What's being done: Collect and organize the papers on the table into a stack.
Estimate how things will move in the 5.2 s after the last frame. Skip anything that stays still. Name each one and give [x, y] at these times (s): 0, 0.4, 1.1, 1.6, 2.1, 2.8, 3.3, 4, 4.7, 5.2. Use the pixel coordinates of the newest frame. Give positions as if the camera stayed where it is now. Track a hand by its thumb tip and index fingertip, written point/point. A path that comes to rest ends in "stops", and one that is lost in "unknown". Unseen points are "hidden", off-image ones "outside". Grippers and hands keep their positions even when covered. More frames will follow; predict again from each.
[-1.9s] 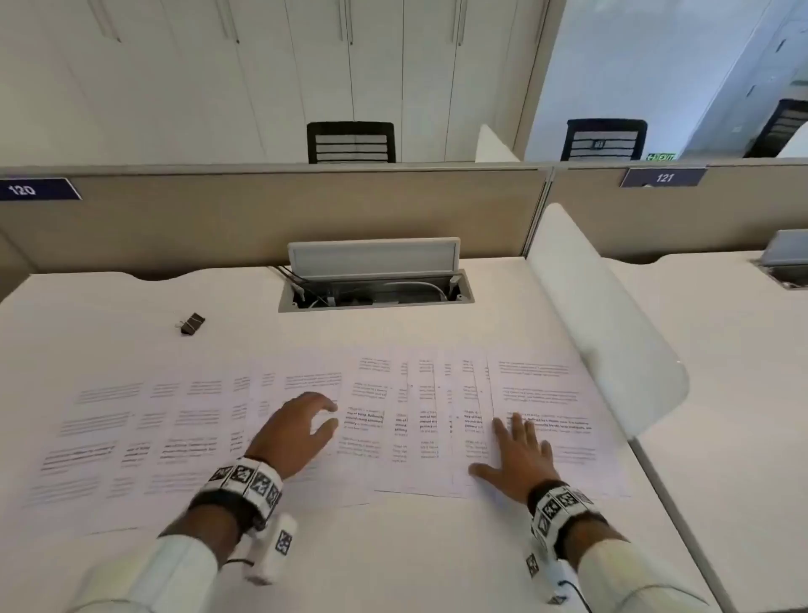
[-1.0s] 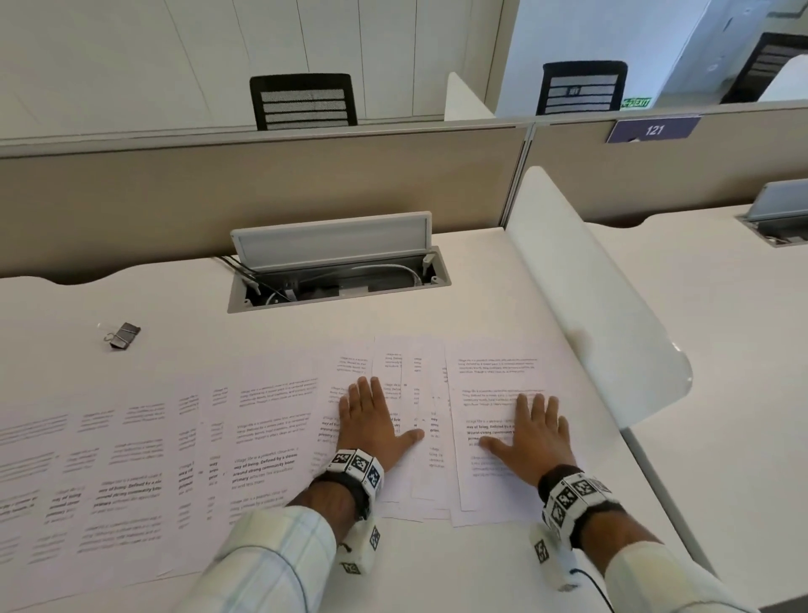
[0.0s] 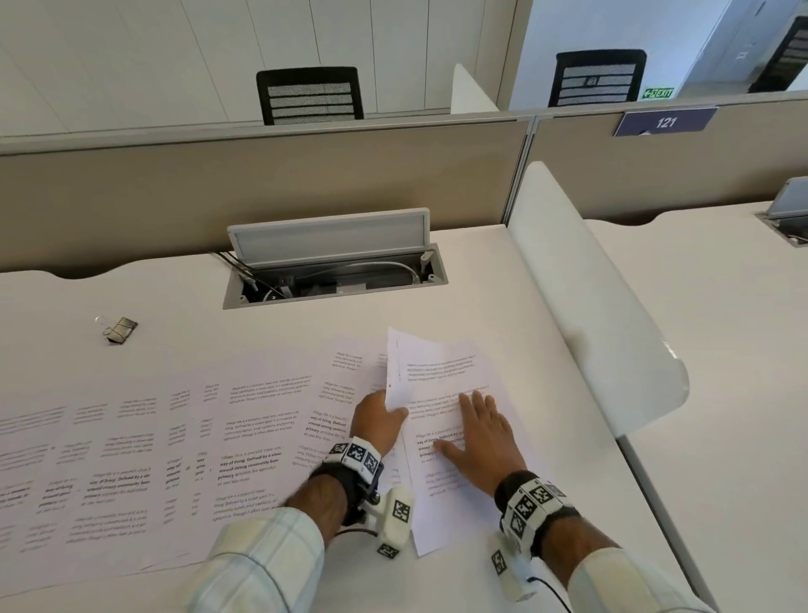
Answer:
stack of printed papers: [452, 432] [445, 399] [474, 341] [463, 359] [410, 379] [217, 441] [231, 434] [233, 422] [276, 425] [252, 378]
printed paper sheet: [338, 407] [338, 407] [338, 407] [338, 407] [338, 407] [420, 429] [419, 430] [422, 403] hidden hidden
left hand: [406, 408]/[405, 398] [396, 379]/[398, 369] [420, 343]/[431, 320] [420, 371]/[418, 356] [365, 387]/[368, 378] [172, 452]/[177, 442] [189, 442]/[195, 434] [191, 428]/[197, 419] [223, 425]/[229, 409] [210, 407]/[204, 385]
right hand: [436, 437]/[468, 390] [491, 389]/[489, 381] [516, 358]/[508, 345] [505, 376]/[495, 355] [463, 392]/[456, 387] [423, 392]/[466, 341] [419, 395]/[441, 351] [447, 365]/[454, 371] [337, 383]/[340, 373] [309, 372]/[294, 342]

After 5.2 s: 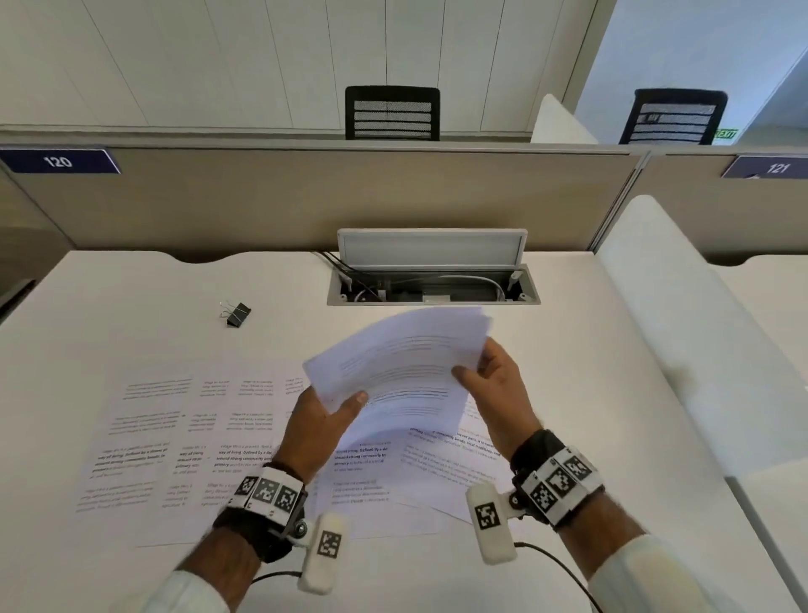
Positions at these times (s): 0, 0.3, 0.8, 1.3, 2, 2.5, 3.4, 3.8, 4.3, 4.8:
stack of printed papers: [404, 373] [403, 374] [341, 418] [346, 422] [391, 409] [518, 418] [543, 382] [540, 383] [538, 384] [521, 392]
printed paper sheet: [448, 458] [448, 458] [466, 437] [467, 431] [551, 404] hidden hidden hidden hidden hidden
left hand: [362, 395]/[355, 374] [360, 396]/[359, 384] [307, 415]/[310, 410] [315, 422]/[318, 417] [360, 406]/[361, 398] [475, 398]/[475, 398] [494, 378]/[497, 369] [493, 389]/[496, 379] [487, 401]/[492, 388] [470, 401]/[469, 396]
right hand: [458, 373]/[452, 344] [455, 374]/[437, 363] [502, 396]/[531, 359] [496, 400]/[513, 360] [601, 365]/[605, 370] [577, 373]/[571, 373] [592, 406]/[582, 365] [601, 411]/[588, 382] [589, 406]/[576, 385] [571, 402]/[559, 391]

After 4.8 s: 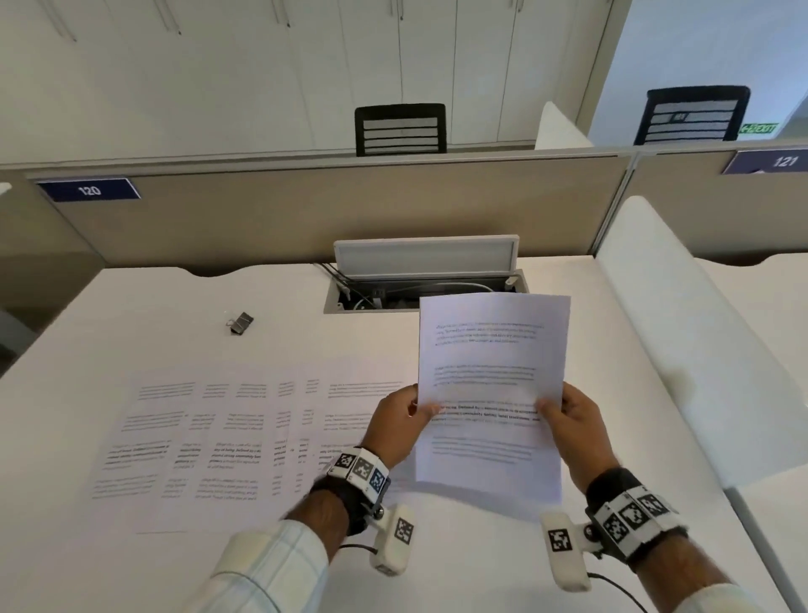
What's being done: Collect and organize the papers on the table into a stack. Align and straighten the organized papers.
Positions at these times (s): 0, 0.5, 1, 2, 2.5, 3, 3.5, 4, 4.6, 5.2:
stack of printed papers: [491, 394] [450, 437] [431, 445] [402, 428] [388, 408] [393, 361] [403, 372] [400, 374] [410, 377] [401, 384]
printed paper sheets: [347, 430] [344, 443] [334, 447] [322, 414] hidden hidden hidden hidden hidden hidden
left hand: [438, 402]/[440, 398] [328, 435]/[260, 420] [330, 437]/[265, 411] [319, 423]/[327, 419] [340, 408]/[342, 392] [348, 384]/[342, 370] [360, 364]/[357, 352] [365, 369]/[366, 362] [374, 391]/[372, 381] [360, 399]/[361, 395]
right hand: [543, 405]/[531, 393] [498, 438]/[489, 439] [479, 441]/[471, 441] [454, 431]/[449, 424] [435, 413]/[431, 394] [432, 375]/[431, 357] [449, 366]/[447, 337] [457, 383]/[443, 349] [463, 397]/[442, 372] [453, 405]/[430, 391]

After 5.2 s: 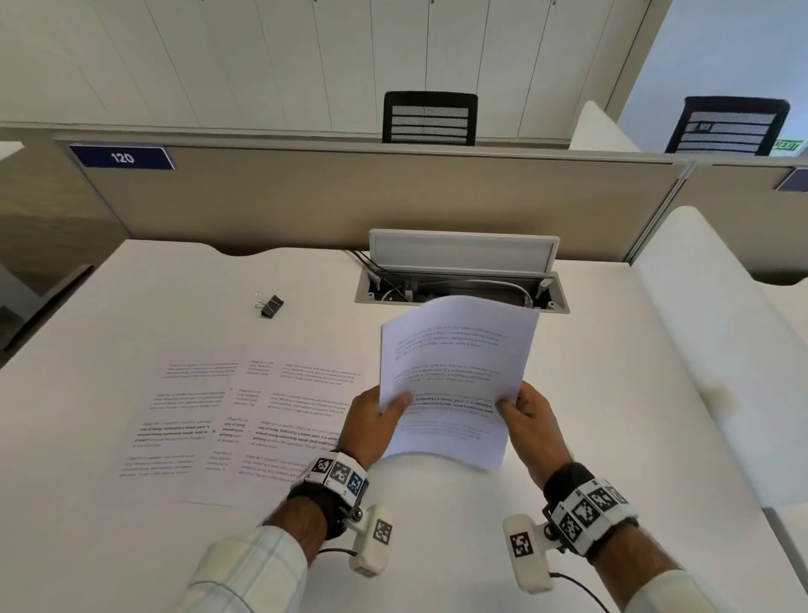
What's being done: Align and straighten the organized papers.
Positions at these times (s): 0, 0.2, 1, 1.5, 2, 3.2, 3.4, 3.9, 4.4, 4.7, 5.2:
stack of printed papers: [452, 382] [399, 392] [195, 426] [200, 430] [208, 423] [340, 421] [352, 428] [340, 433] [341, 432] [317, 428] [323, 412]
printed paper sheet: [300, 427] [300, 427] [284, 426] [283, 423] [287, 421] hidden hidden hidden hidden hidden hidden
printed paper sheets: [187, 426] [187, 426] [187, 426] [187, 426] [187, 426] [187, 426] [251, 429] [255, 425] [267, 424] [274, 414] hidden
left hand: [410, 394]/[409, 389] [357, 393]/[361, 389] [157, 423]/[162, 422] [164, 428]/[168, 427] [173, 419]/[179, 416] [261, 392]/[267, 385] [200, 392]/[164, 375] [212, 405]/[150, 367] [216, 392]/[204, 386] [241, 409]/[250, 401] [259, 377]/[283, 387]
right hand: [504, 407]/[483, 391] [459, 415]/[445, 405] [337, 400]/[372, 351] [329, 395]/[353, 347] [344, 394]/[353, 388] [385, 409]/[376, 402] [394, 417]/[386, 411] [385, 422]/[378, 416] [387, 425]/[381, 417] [372, 420]/[367, 412] [377, 402]/[374, 395]

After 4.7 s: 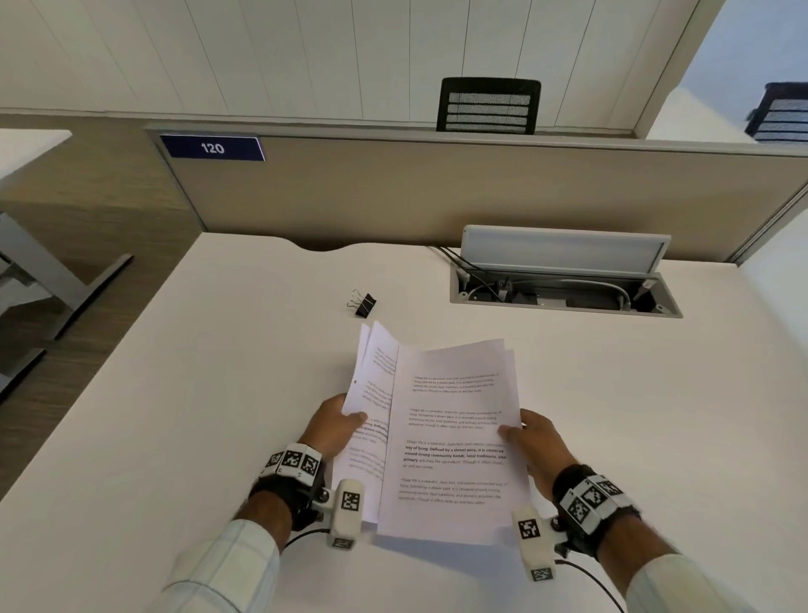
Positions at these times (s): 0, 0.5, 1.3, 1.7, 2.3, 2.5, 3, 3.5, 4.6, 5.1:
stack of printed papers: [444, 439] [459, 424] [467, 412] [500, 366] [489, 361] [489, 369] [484, 372] [495, 379] [494, 373] [466, 333]
left hand: [363, 416]/[370, 408] [397, 387]/[415, 396] [428, 409]/[433, 397] [442, 384]/[447, 372] [445, 358]/[437, 340] [447, 356]/[447, 337] [452, 349]/[446, 335] [464, 341]/[458, 319] [452, 341]/[463, 332] [419, 318]/[423, 305]
right hand: [503, 432]/[494, 423] [513, 414]/[505, 406] [511, 412]/[503, 407] [536, 376]/[538, 343] [541, 375]/[533, 345] [545, 382]/[531, 354] [549, 383]/[542, 349] [551, 374]/[548, 342] [555, 372]/[537, 345] [561, 393]/[554, 396]

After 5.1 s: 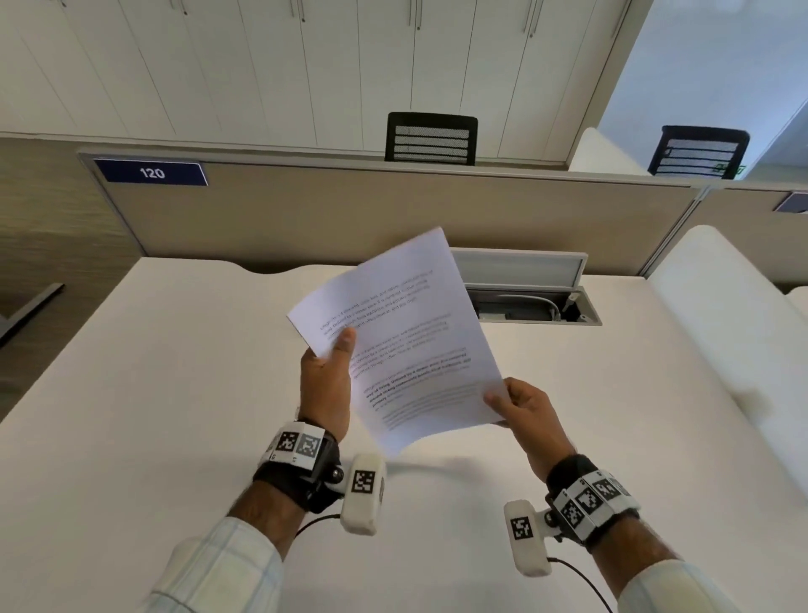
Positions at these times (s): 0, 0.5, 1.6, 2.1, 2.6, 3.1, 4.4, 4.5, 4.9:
stack of printed papers: [399, 344] [465, 346] [477, 387] [478, 393] [503, 405] [491, 382] [488, 377] [485, 378] [458, 388]
left hand: [353, 330]/[357, 318] [381, 345]/[382, 328] [423, 386]/[421, 382] [419, 393]/[419, 391] [454, 355]/[449, 375] [459, 352]/[449, 342] [453, 380]/[457, 373] [449, 379]/[457, 374] [413, 345]/[419, 357]
right hand: [489, 395]/[484, 399] [530, 393]/[522, 376] [547, 398]/[541, 378] [545, 412]/[534, 395] [536, 375]/[531, 378] [535, 384]/[525, 372] [534, 398]/[514, 381] [530, 397]/[512, 382] [504, 383]/[498, 386]

